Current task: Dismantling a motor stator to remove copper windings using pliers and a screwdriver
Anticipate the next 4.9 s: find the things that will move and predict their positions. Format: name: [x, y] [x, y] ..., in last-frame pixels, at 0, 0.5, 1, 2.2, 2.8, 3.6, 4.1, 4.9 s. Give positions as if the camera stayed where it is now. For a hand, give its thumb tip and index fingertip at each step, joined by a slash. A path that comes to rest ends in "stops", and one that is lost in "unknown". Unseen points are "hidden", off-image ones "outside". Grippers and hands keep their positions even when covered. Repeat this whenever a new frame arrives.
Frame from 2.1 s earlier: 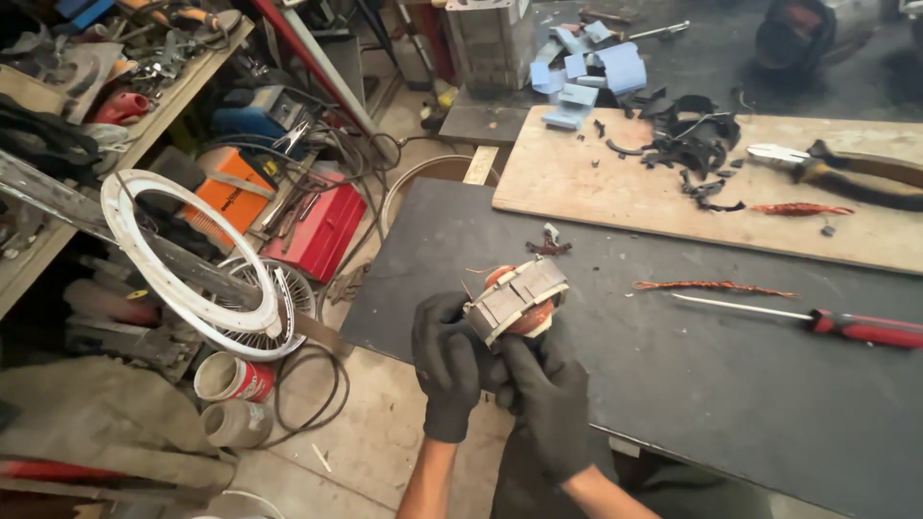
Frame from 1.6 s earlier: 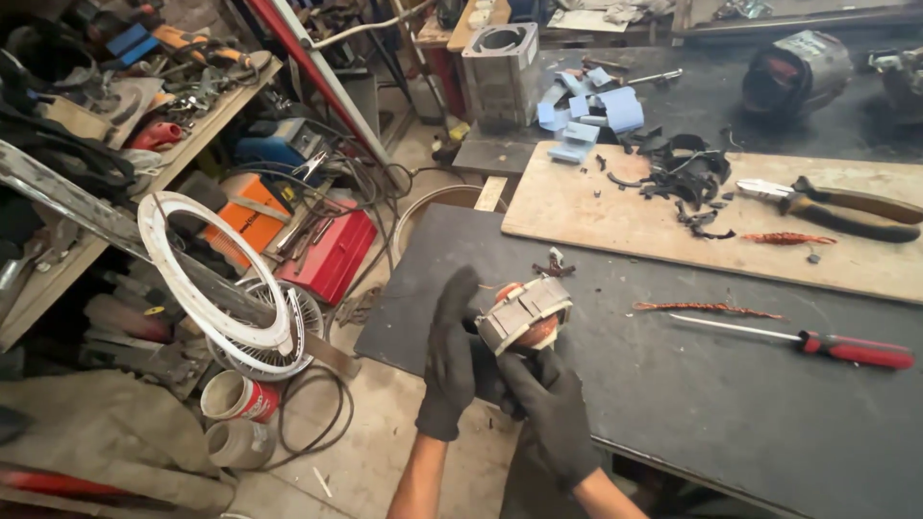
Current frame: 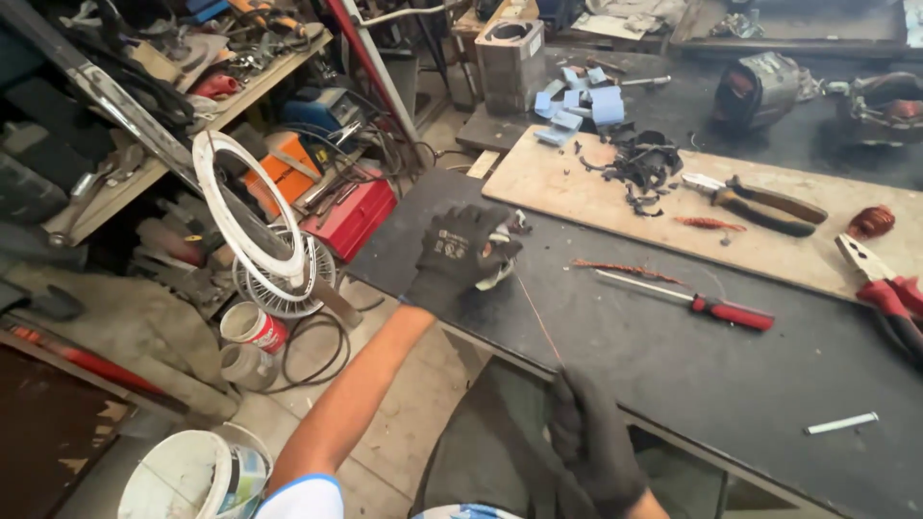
motor stator with copper windings: [498, 252] [521, 277] [506, 243] [477, 252] stops
long twisted copper wire bundle: [627, 270] [627, 270] [627, 270] [613, 228] [676, 470] [655, 518] outside [599, 503]
thin copper wire strand: [538, 317] hidden hidden [535, 393] [535, 393] [536, 394] [526, 404] [531, 355]
left hand: [516, 246]/[507, 215] [536, 279]/[540, 243] [520, 252]/[514, 212] outside/[580, 493] [563, 473]/[562, 512] [528, 454]/[546, 475] [538, 475]/[557, 482] [535, 472]/[563, 462]

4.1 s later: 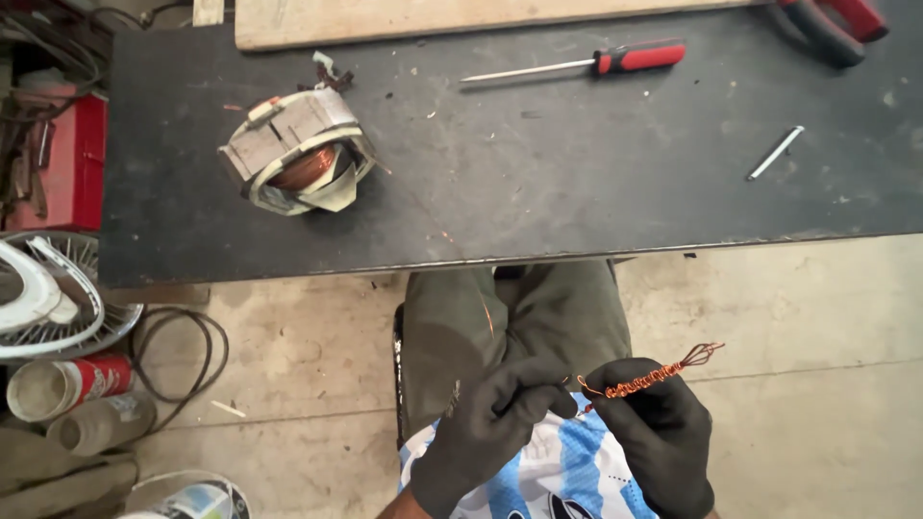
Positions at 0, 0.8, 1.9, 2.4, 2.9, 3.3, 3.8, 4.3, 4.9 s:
long twisted copper wire bundle: [646, 381] [602, 360] [597, 386] [605, 386] [602, 394] [601, 395] [638, 425] [573, 400] [626, 430]
thin copper wire strand: [487, 317] [462, 257] [484, 289] [516, 254] [522, 267] [531, 251] [554, 249] [544, 245] [527, 257]
left hand: [548, 390]/[567, 379] [545, 391]/[564, 357] [535, 392]/[535, 377] [542, 412]/[545, 369] [532, 400]/[540, 395] [519, 398]/[530, 398] [524, 411]/[535, 405] [528, 394]/[538, 392] [529, 403]/[535, 402]
right hand: [598, 400]/[605, 385] [575, 402]/[576, 377] [562, 408]/[564, 403] [566, 414]/[570, 408] [568, 419]/[558, 411] [557, 405]/[557, 399] [548, 407]/[566, 416] [558, 423]/[579, 409] [549, 417]/[556, 406]

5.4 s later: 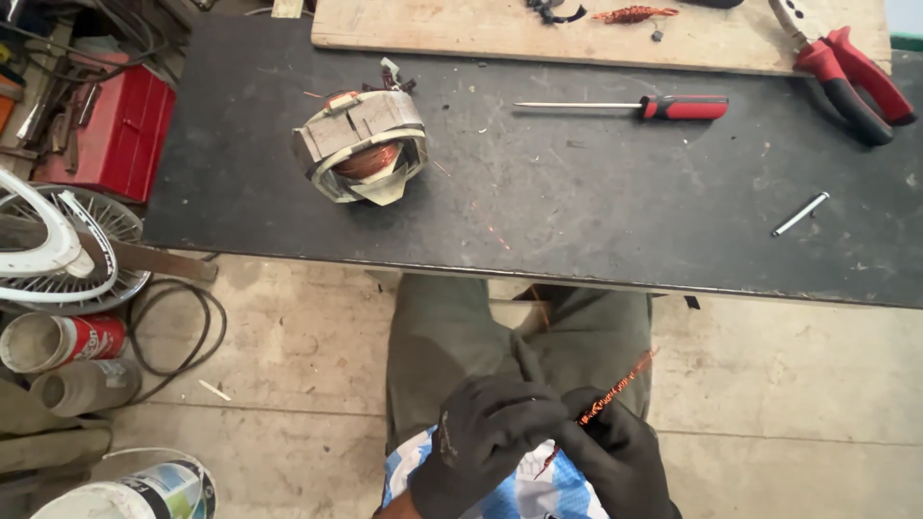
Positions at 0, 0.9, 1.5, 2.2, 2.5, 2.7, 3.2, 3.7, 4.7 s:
long twisted copper wire bundle: [601, 404] [602, 391] [597, 391] [613, 398] [626, 425] [634, 432] [614, 408] [555, 460] [578, 409]
thin copper wire strand: [531, 288] [521, 298] [521, 296] [527, 294] [522, 295] [525, 297] [512, 293] [512, 308] [511, 318]
left hand: [541, 416]/[557, 409] [544, 405]/[548, 396] [558, 436]/[568, 398] [554, 426]/[556, 410] [555, 435]/[540, 408] [555, 427]/[554, 410] [529, 404]/[545, 406] [542, 413]/[537, 421] [538, 401]/[542, 409]
right hand: [555, 423]/[556, 424] [560, 418]/[560, 429] [566, 432]/[575, 411] [576, 438]/[586, 429] [570, 440]/[588, 432] [590, 433]/[581, 436] [581, 425]/[573, 401] [574, 420]/[570, 385] [572, 416]/[570, 400]

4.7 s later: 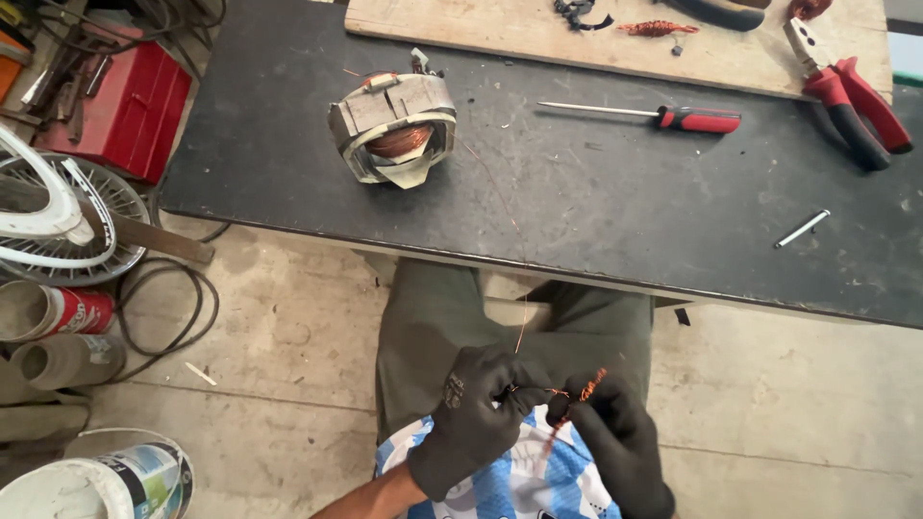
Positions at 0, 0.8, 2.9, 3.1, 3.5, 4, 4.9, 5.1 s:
long twisted copper wire bundle: [580, 401] [575, 410] [577, 431] [576, 429] [587, 438] [599, 415] [589, 415] [583, 435]
thin copper wire strand: [524, 306] [526, 295] [485, 303] [492, 307] [500, 306] [496, 303] [507, 334] [487, 296]
left hand: [545, 388]/[548, 396] [554, 387]/[549, 390] [487, 340]/[493, 332] [523, 388]/[535, 404] [547, 414]/[541, 401] [540, 395]/[562, 404] [529, 403]/[539, 392] [542, 400]/[518, 408]
right hand: [573, 407]/[573, 392] [573, 397]/[568, 339] [565, 409]/[563, 399] [570, 411]/[561, 403] [581, 412]/[575, 395] [574, 405]/[567, 398] stops

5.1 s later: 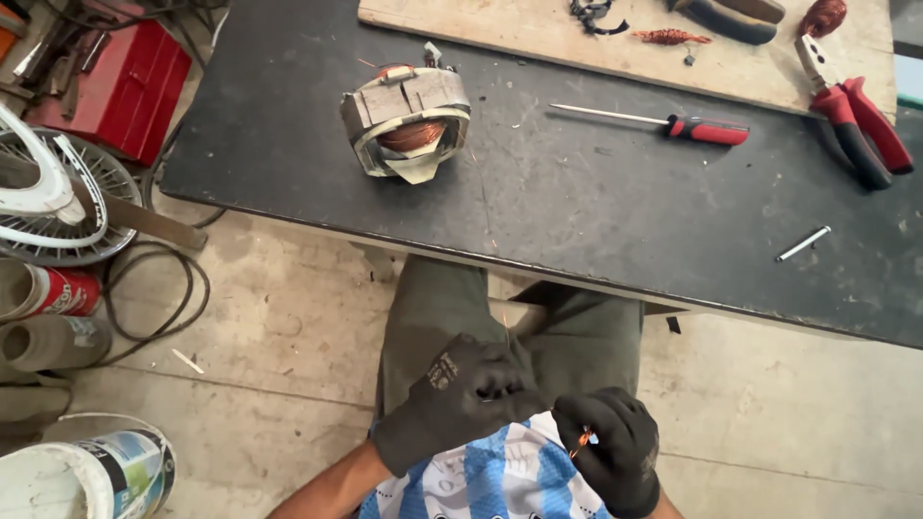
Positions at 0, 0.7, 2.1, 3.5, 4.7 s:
long twisted copper wire bundle: [584, 438] [578, 448] [600, 426] [583, 418] [557, 362]
thin copper wire strand: [498, 296] [538, 299] [532, 313] [517, 313] [509, 316]
left hand: [550, 402]/[524, 409] [544, 410]/[551, 393] [548, 424]/[543, 389] [528, 397]/[548, 397] [538, 394]/[539, 385]
right hand: [578, 420]/[568, 404] [570, 417]/[569, 402] [570, 410]/[567, 404] [559, 404]/[556, 402] [572, 391]/[559, 383]

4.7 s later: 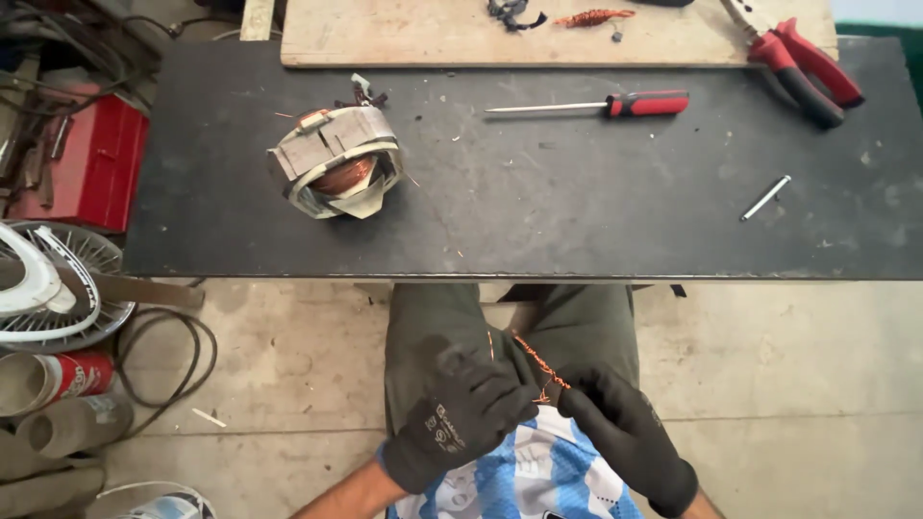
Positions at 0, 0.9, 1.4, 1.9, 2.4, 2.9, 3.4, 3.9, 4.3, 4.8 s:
long twisted copper wire bundle: [545, 366] [540, 401] [506, 437] [497, 362] [483, 387] [474, 385] [473, 372] [496, 392] [495, 361] [487, 351]
thin copper wire strand: [487, 332] [435, 312] [427, 287] [406, 294] [415, 291] [412, 301] [405, 300] [422, 299] [425, 305] [415, 291]
left hand: [529, 403]/[529, 395] [507, 411]/[512, 378] [497, 381]/[514, 361] [485, 405]/[496, 395] [498, 374]/[498, 351] [493, 405]/[505, 380] [497, 388]/[491, 381] [522, 417]/[522, 407] [503, 378]/[496, 366] [502, 396]/[501, 375]
right hand: [564, 393]/[551, 387] [574, 411]/[563, 396] [576, 425]/[537, 419] [547, 372]/[528, 352] [520, 390]/[516, 371] [525, 382]/[514, 367] [516, 398]/[497, 388] [527, 391]/[547, 426] [524, 374]/[518, 379] [516, 375]/[523, 346]

